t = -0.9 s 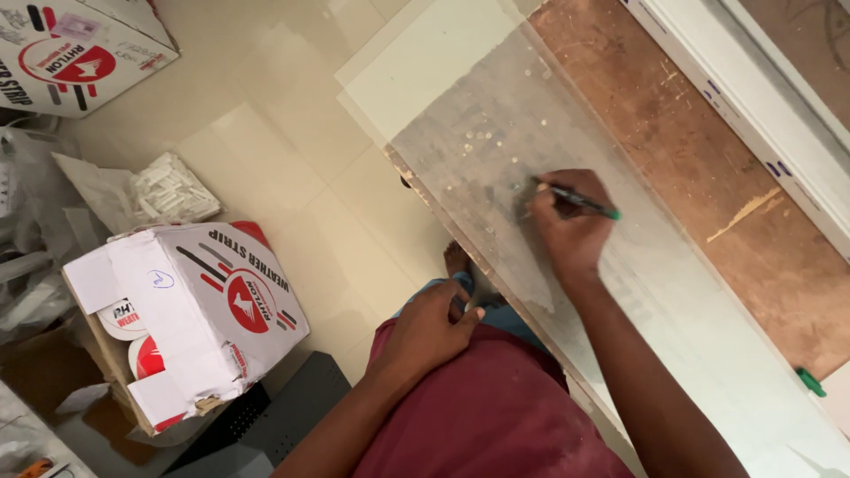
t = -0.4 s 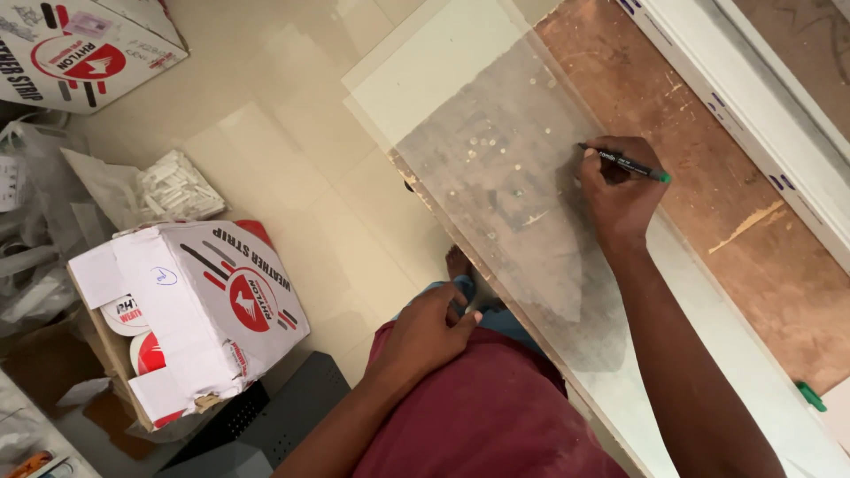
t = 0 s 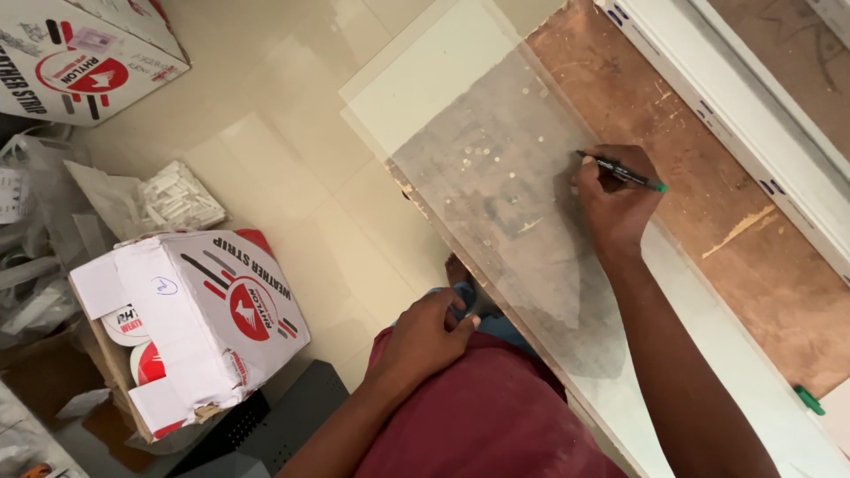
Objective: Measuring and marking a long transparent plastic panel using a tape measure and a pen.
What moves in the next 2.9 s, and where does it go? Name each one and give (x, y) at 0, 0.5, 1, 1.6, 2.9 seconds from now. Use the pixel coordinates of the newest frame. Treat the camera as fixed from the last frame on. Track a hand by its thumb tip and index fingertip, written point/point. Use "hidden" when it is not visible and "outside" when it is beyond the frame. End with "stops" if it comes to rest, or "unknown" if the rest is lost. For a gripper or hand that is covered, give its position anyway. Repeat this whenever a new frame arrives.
black marker pen with green end: (620, 171) (672, 180) outside outside outside
left hand: (476, 322)/(460, 314) (486, 335)/(469, 325) (561, 446)/(543, 425) outside outside
right hand: (584, 160)/(588, 157) (629, 163)/(635, 152) outside outside outside

